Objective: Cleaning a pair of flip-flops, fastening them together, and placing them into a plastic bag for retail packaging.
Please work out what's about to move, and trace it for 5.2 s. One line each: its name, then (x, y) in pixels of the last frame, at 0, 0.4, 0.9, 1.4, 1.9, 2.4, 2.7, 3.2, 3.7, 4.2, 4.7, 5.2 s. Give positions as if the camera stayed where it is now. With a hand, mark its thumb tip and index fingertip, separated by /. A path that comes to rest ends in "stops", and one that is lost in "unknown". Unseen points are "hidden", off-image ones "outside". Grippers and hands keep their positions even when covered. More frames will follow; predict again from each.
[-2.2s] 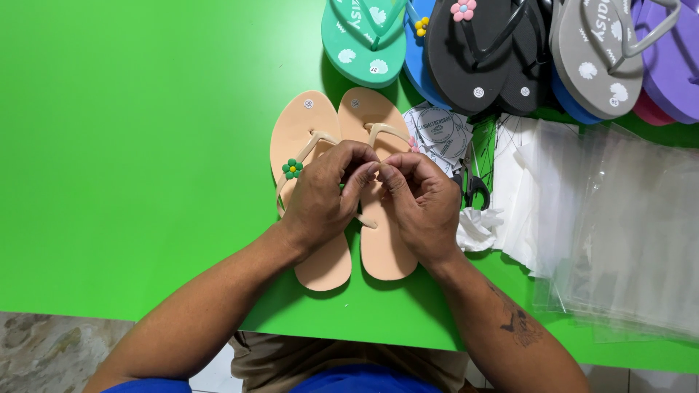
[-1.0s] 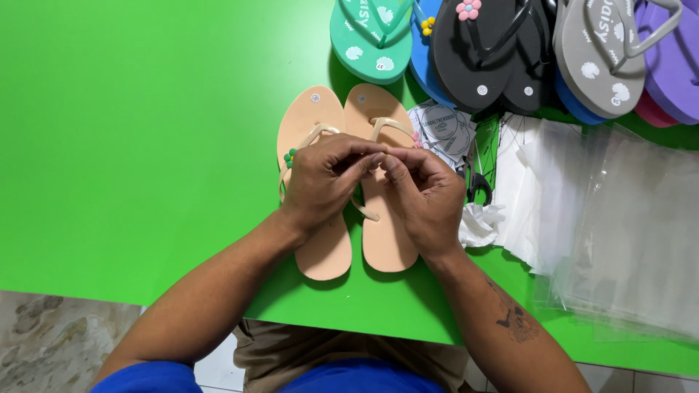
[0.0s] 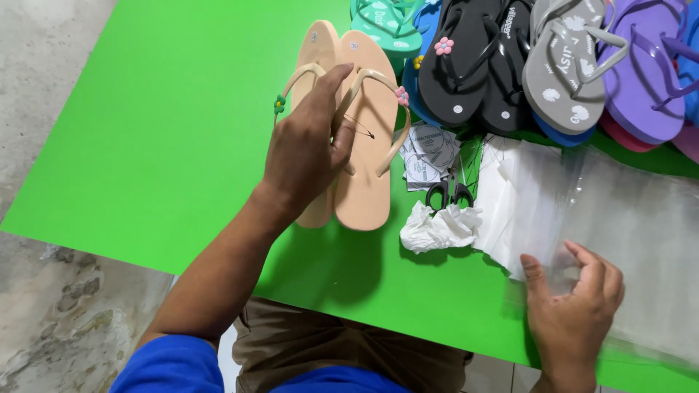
pair of peach flip-flops: (347, 129) (340, 143) (369, 54) (351, 67) (354, 74) stops
clear plastic bag with white header: (633, 251) (633, 251) (643, 259) (629, 259) (613, 259) (449, 262) (295, 237) (272, 246) (281, 223) (286, 225) (310, 235) (316, 240)
crumpled white tissue: (440, 227) (440, 227) (440, 227) (440, 227) (440, 227) (440, 227) (440, 227) (475, 182) (496, 144) stops
left hand: (342, 120)/(348, 69) (342, 98)/(349, 77) (355, 47)/(343, 9) (330, 107)/(305, 53) (436, 257)/(441, 226) (345, 218)/(359, 215) (201, 210)/(208, 205) (192, 204)/(198, 199) (188, 184)/(200, 188) (177, 189)/(197, 195) (245, 198)/(215, 160) (327, 220)/(317, 174)
right hand: (525, 261)/(571, 247) (521, 261)/(553, 252) (536, 261)/(557, 256) (569, 267)/(579, 272) (585, 270)/(590, 276) (539, 279)/(525, 265) (490, 233)/(504, 197) (476, 188)/(473, 175) (438, 197)/(462, 181) (388, 225)/(384, 236) (406, 226)/(420, 213) (343, 247)/(366, 202)

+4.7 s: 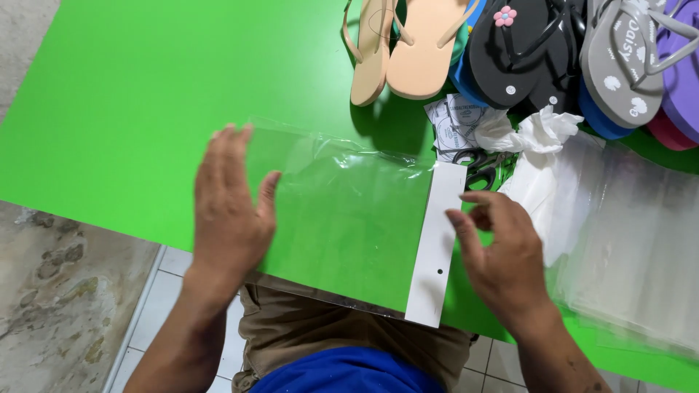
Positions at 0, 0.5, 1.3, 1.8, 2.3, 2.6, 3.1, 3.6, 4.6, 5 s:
pair of peach flip-flops: (406, 42) (406, 42) (406, 42) (406, 42) (406, 42) (412, 19) (408, 45) (437, 106) (430, 164) (444, 187)
clear plastic bag with white header: (344, 218) (342, 221) (344, 206) (347, 210) (343, 201) stops
left hand: (277, 174)/(246, 129) (357, 201)/(346, 150) (284, 191)/(276, 149) (287, 186)/(273, 145) (360, 81)/(390, 105) (373, 65)/(378, 80) (355, 116)/(355, 110) (355, 169)/(360, 158) (340, 201)/(342, 194) (354, 209)/(358, 212)
right hand: (449, 214)/(462, 201) (373, 231)/(399, 185) (304, 227)/(324, 167) (386, 218)/(416, 166) (448, 127)/(449, 121) (432, 68)/(425, 87) (418, 147)/(422, 132) (449, 153)/(455, 150) (514, 128)/(514, 103) (532, 148)/(518, 146)

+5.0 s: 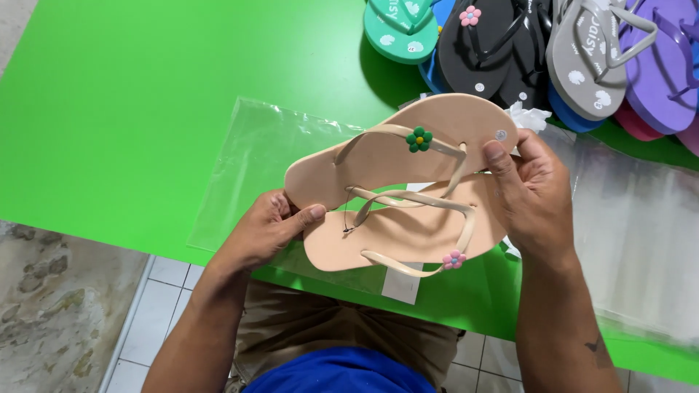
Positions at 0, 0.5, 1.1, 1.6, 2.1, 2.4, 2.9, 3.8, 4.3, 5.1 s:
pair of peach flip-flops: (404, 183) (445, 204) (445, 217) (452, 228) (508, 243) (580, 247) (525, 248) (511, 238) (439, 242) (402, 203)
clear plastic bag with white header: (312, 201) (312, 201) (312, 201) (312, 201) (312, 201) (319, 199) (315, 199) (319, 196) (324, 197) (326, 144)
left hand: (325, 209)/(331, 212) (359, 180)/(350, 174) (354, 179)/(350, 178) (359, 193)/(359, 187) (389, 194)/(395, 200) (448, 243)/(414, 171) (405, 228)/(399, 172) (408, 230)/(424, 171) (417, 222)/(431, 167) (356, 246)/(369, 192)
right hand: (490, 143)/(479, 142) (542, 173)/(520, 170) (531, 195)/(522, 209) (540, 214)/(524, 195) (583, 223)/(575, 229) (676, 253)/(633, 224) (598, 231)/(582, 220) (593, 229)/(587, 223) (508, 232)/(503, 213) (451, 230)/(445, 211)

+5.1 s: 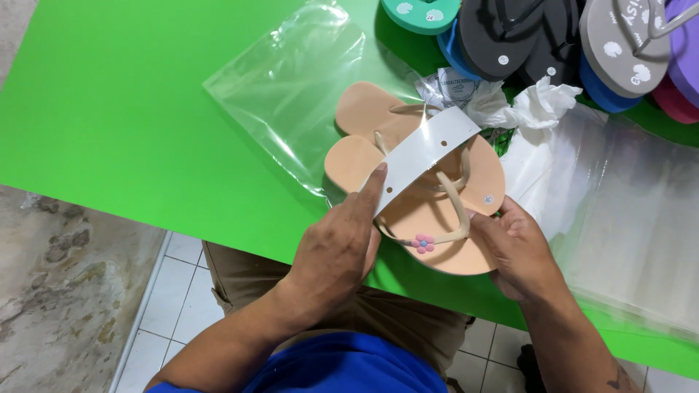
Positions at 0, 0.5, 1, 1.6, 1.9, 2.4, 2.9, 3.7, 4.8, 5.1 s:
pair of peach flip-flops: (415, 180) (392, 168) (374, 165) (378, 156) (370, 159) (380, 164) (378, 169) (383, 164) (346, 158) (354, 161)
clear plastic bag with white header: (339, 118) (326, 129) (306, 141) (309, 119) (308, 126) (311, 144) (304, 144) (317, 136) (349, 171) (380, 170)
left hand: (366, 225)/(381, 168) (384, 238)/(396, 184) (416, 210)/(420, 166) (380, 211)/(387, 163) (383, 216)/(393, 160) (404, 222)/(427, 183) (392, 214)/(403, 167) (425, 217)/(430, 176) (470, 244)/(467, 182) (305, 136)/(303, 106)
right hand: (466, 212)/(461, 192) (441, 206)/(443, 177) (424, 198)/(428, 179) (437, 180)/(424, 163) (433, 182)/(425, 170) (449, 177)/(439, 190) (447, 175)/(436, 174) (451, 176)/(439, 166) (414, 161)/(403, 144) (399, 177)/(439, 126)

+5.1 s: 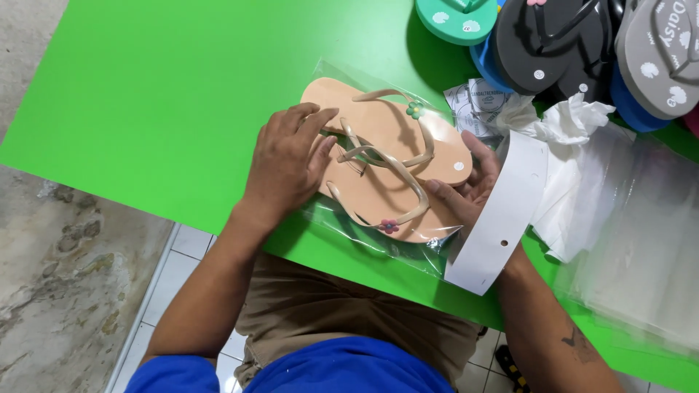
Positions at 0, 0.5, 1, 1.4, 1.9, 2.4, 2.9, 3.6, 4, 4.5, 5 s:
pair of peach flip-flops: (380, 166) (376, 169) (373, 164) (368, 154) (363, 151) (362, 151) (363, 149) (365, 157) stops
clear plastic bag with white header: (406, 177) (403, 176) (400, 172) (399, 163) (394, 162) (393, 160) (390, 162) (387, 167) (395, 167) stops
left hand: (334, 139)/(333, 109) (332, 150)/(327, 123) (270, 123)/(279, 104) (270, 122)/(280, 104) (286, 124)/(285, 101) (325, 150)/(311, 105) (322, 144)/(311, 102) (427, 97)/(421, 79) (471, 73)/(460, 89) (466, 77)/(466, 86) (475, 77)/(469, 95)
right hand: (425, 184)/(466, 135) (447, 199)/(451, 204) (439, 249)/(432, 193) (444, 222)/(435, 186) (441, 208)/(457, 164) (442, 208)/(458, 155) (509, 172)/(513, 206) (486, 175)/(489, 231) (481, 176)/(498, 228) (478, 179)/(506, 224) (485, 173)/(516, 222)

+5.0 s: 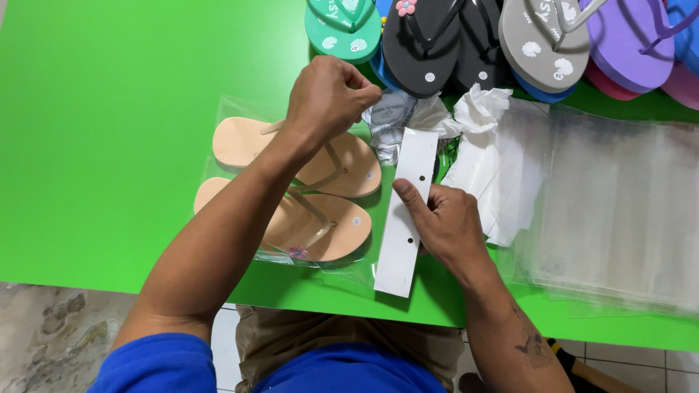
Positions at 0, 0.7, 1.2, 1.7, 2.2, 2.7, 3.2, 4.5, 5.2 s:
pair of peach flip-flops: (291, 190) (291, 190) (291, 190) (291, 190) (294, 183) (295, 180) (290, 178) (291, 180) (294, 270)
clear plastic bag with white header: (317, 194) (309, 196) (309, 196) (309, 196) (315, 192) (316, 189) (309, 189) (312, 189) (316, 259)
printed paper label: (387, 109) (425, 159) (410, 189) (392, 186) (404, 175) (436, 215) (373, 200) (346, 194) (339, 236)
left hand: (370, 93)/(368, 112) (414, 152)/(397, 135) (396, 189)/(392, 194) (360, 172)/(359, 176) (200, 202)/(190, 200) (202, 215)/(182, 197) (209, 215)/(183, 195) (209, 215)/(185, 197) (310, 161)/(303, 128)
right hand: (398, 183)/(439, 223) (441, 167)/(437, 182) (423, 176)/(422, 180) (407, 180)/(410, 196) (423, 173)/(419, 191) (448, 212)/(447, 230) (403, 202)/(397, 212) (403, 194)/(426, 187) (371, 198)/(352, 163)

